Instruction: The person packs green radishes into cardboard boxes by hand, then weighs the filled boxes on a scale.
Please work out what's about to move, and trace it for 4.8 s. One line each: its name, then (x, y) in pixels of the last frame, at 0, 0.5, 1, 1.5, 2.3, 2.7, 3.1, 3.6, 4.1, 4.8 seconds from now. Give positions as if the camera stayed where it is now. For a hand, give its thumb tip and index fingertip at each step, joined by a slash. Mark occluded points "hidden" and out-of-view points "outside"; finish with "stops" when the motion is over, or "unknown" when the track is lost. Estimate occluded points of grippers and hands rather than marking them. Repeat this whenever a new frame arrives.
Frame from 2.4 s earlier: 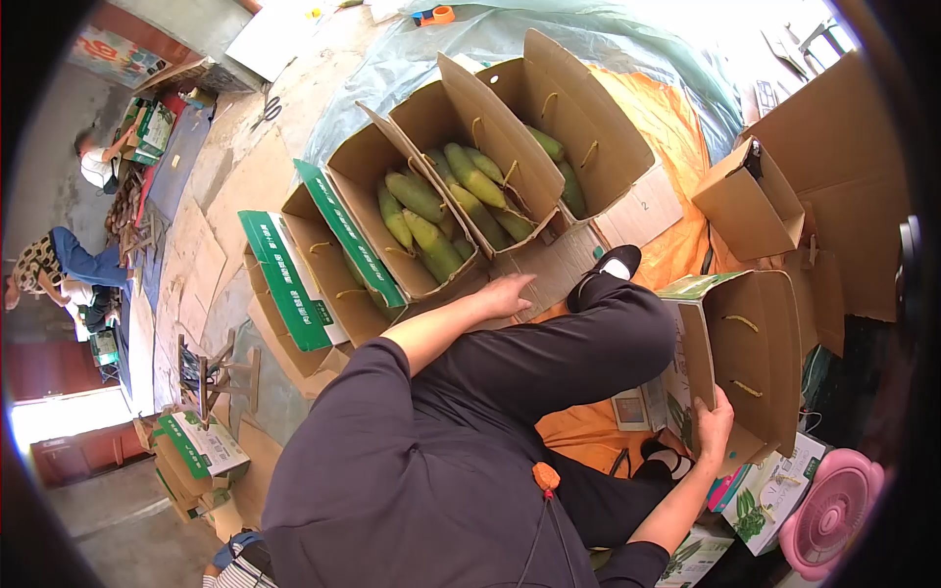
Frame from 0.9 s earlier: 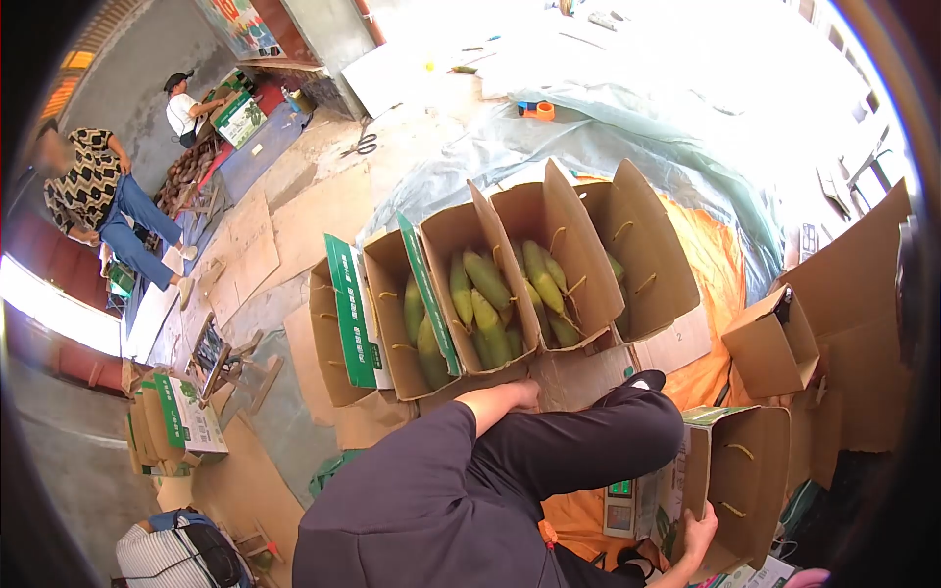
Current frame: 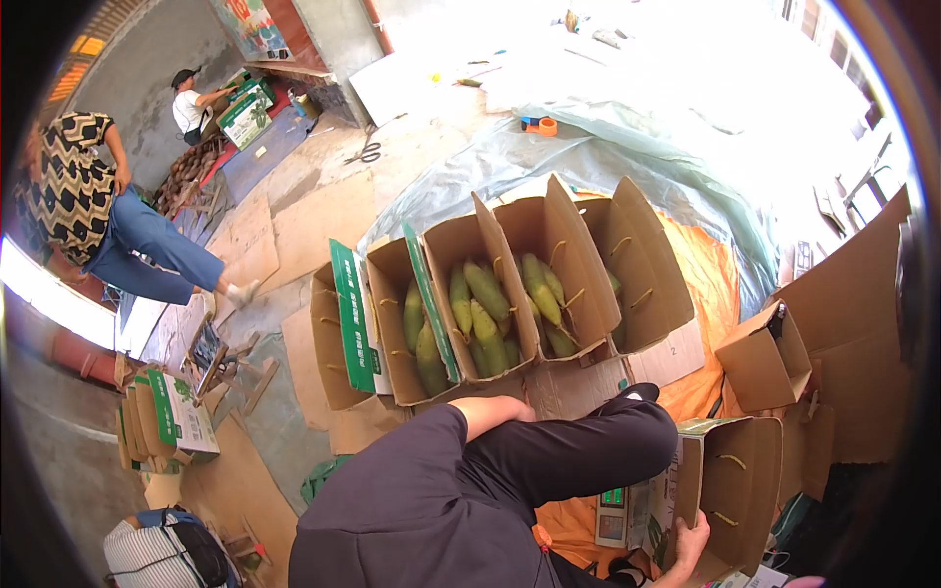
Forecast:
left hand: (531, 437)/(530, 434) (486, 437)/(479, 442) (395, 461)/(398, 462) (385, 469)/(395, 465) (389, 461)/(393, 456) (394, 453)/(403, 451) (399, 449)/(407, 448) (399, 451)/(406, 447) (462, 419)/(472, 412) (598, 409)/(618, 390)

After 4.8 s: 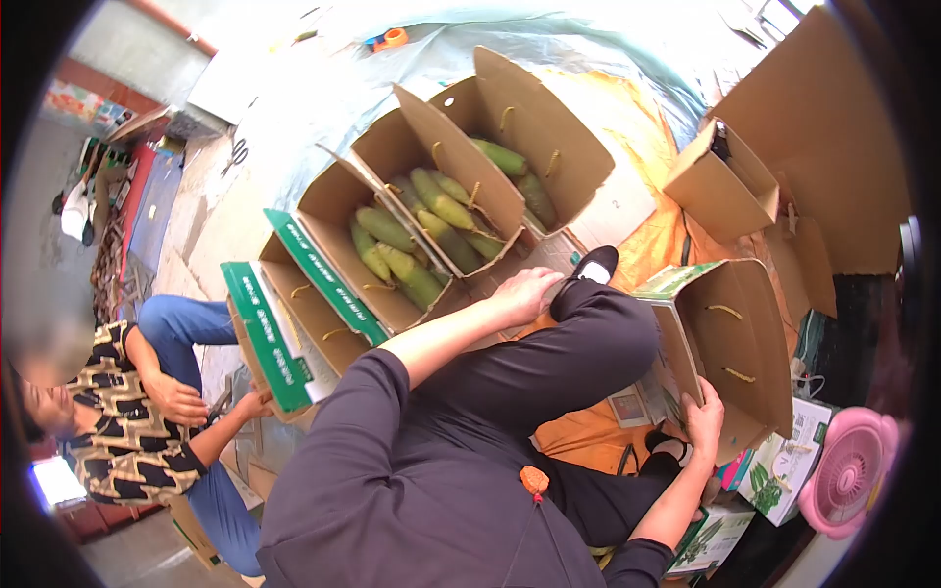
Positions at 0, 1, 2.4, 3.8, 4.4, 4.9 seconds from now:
open cardboard box with yellow rope handles: (713, 350) (712, 344) (745, 374) (722, 386) (716, 387) (722, 380)
green radish: hidden hidden (651, 497) (651, 497) (648, 494) (669, 505)
left hand: (547, 305)/(561, 276) (571, 248)/(565, 215) (698, 371)/(730, 363) (688, 393)/(690, 389) (689, 393)/(695, 391) (683, 386)/(686, 383)
right hand: (688, 397)/(698, 377) (690, 395)/(699, 376) (706, 421)/(701, 418) (663, 481)/(662, 482) (660, 487)/(646, 496) (672, 504)/(669, 506)

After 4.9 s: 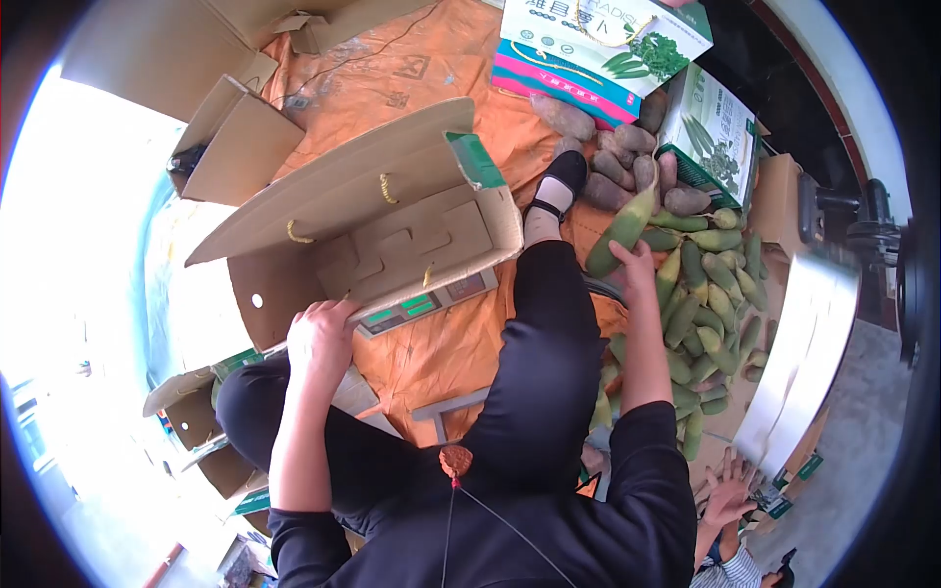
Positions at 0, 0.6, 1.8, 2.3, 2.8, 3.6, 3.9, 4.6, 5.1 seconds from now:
open cardboard box with yellow rope handles: (368, 228) (353, 255) (378, 242) (383, 236) (384, 233) (356, 251) (352, 244) (374, 227) (377, 235)
green radish: (620, 234) (330, 239) (450, 254) stops
green radish: hidden hidden (620, 417) (579, 372) (577, 370) (570, 243) (335, 277) (388, 257) (388, 257)
left hand: (351, 321)/(353, 307) (353, 334)/(354, 318) (357, 330)/(355, 315) (357, 328)/(356, 315) (352, 330)/(355, 315) (346, 336)/(360, 322) (348, 336)/(358, 329) (361, 327)/(350, 320) (358, 329)/(358, 313)
right hand: (613, 241)/(623, 233) (396, 276)/(360, 205) (605, 231)/(605, 201) (593, 388)/(607, 374) (583, 400)/(603, 376) (614, 326)/(641, 254) (381, 284)/(367, 247) (289, 316)/(277, 287) (596, 285)/(598, 270)

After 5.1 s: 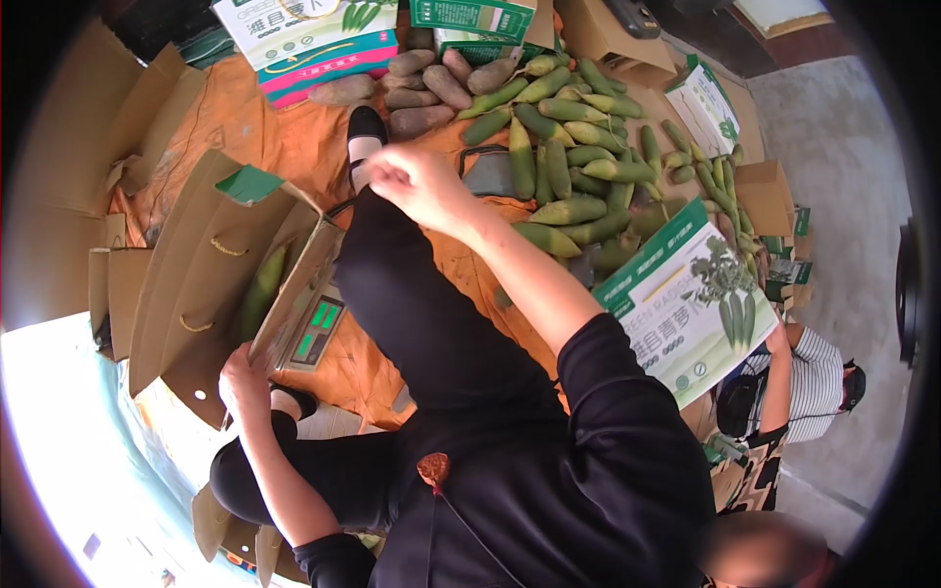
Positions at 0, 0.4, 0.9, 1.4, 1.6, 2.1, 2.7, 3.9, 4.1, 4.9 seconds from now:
green radish: (547, 238) (547, 238) (534, 231) (519, 229) (510, 231) (417, 168) (240, 327) (269, 302) stops
green radish: (513, 270) (513, 270) (513, 270) (513, 270) (513, 270) (513, 270) (513, 270) (519, 272) (520, 273) (487, 207)
right hand: (376, 188)/(372, 176) (486, 263)/(485, 254) (558, 259)/(570, 249) (530, 251)/(541, 252) (507, 258)/(518, 261) (465, 196)/(462, 201) (236, 332)/(253, 311) (522, 266)/(535, 262) (510, 267)/(525, 263) (477, 222)/(483, 190)

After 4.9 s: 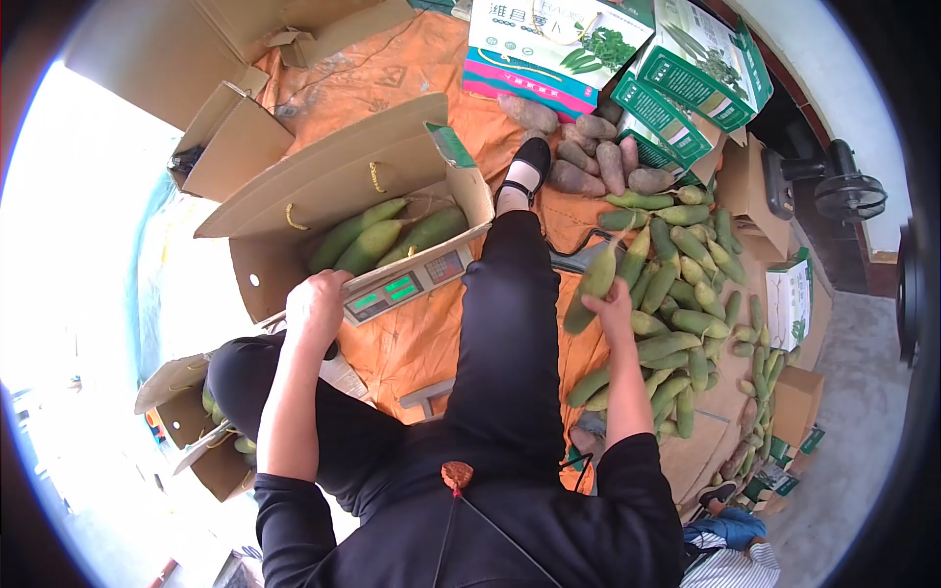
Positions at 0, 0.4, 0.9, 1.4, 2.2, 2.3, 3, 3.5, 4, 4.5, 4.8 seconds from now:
open cardboard box with yellow rope handles: (350, 210) (337, 220) (347, 207) (360, 201) (359, 206) (358, 205) (354, 197) (344, 206) (337, 209) (340, 232) (348, 229)
green radish: (591, 288) (429, 145) (414, 180) (406, 200) stops
green radish: hidden hidden hidden hidden (545, 291) (545, 291) (552, 266) (574, 221) (297, 213) (372, 257) (372, 257)
right hand: (585, 298)/(603, 275) (432, 218)/(441, 120) (361, 223)/(355, 198) (536, 230)/(535, 214) (578, 331)/(587, 320) (576, 332)/(585, 319) (526, 282)/(541, 287) (561, 254)/(578, 231) (340, 248)/(331, 192) (323, 253)/(315, 218) (581, 167)/(577, 157)

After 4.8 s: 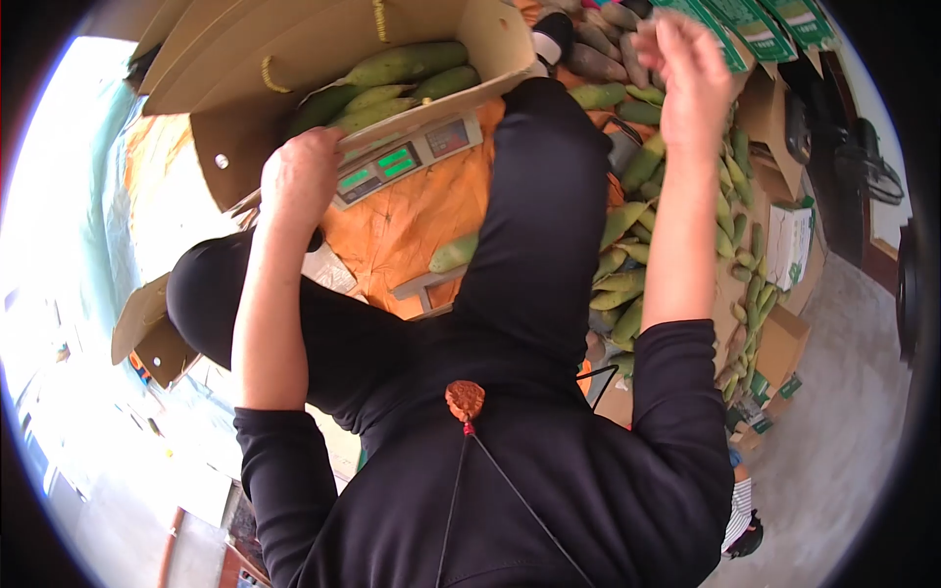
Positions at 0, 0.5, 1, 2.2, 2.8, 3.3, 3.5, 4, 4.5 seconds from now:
open cardboard box with yellow rope handles: (341, 81) (356, 59) (349, 55) (324, 56) (328, 69) (343, 66) (346, 68) (367, 48) (371, 54)
green radish: (456, 253) (448, 250) (442, 248) (308, 70) (420, 77) stops
left hand: (338, 159)/(336, 143) (337, 158)/(343, 140) (338, 155)/(341, 142) (323, 159)/(337, 147) (340, 164)/(342, 144) (348, 164)/(345, 126) (350, 161)/(347, 126) (349, 160)/(350, 123) (354, 155)/(357, 124)
right hand: (667, 25)/(657, 16) (511, 217)/(515, 203) (530, 236)/(530, 224) (398, 88)/(374, 25) (463, 35)/outside (613, 183)/(613, 174) (573, 224)/(573, 217) (590, 233)/(608, 231) (540, 201)/(550, 185)

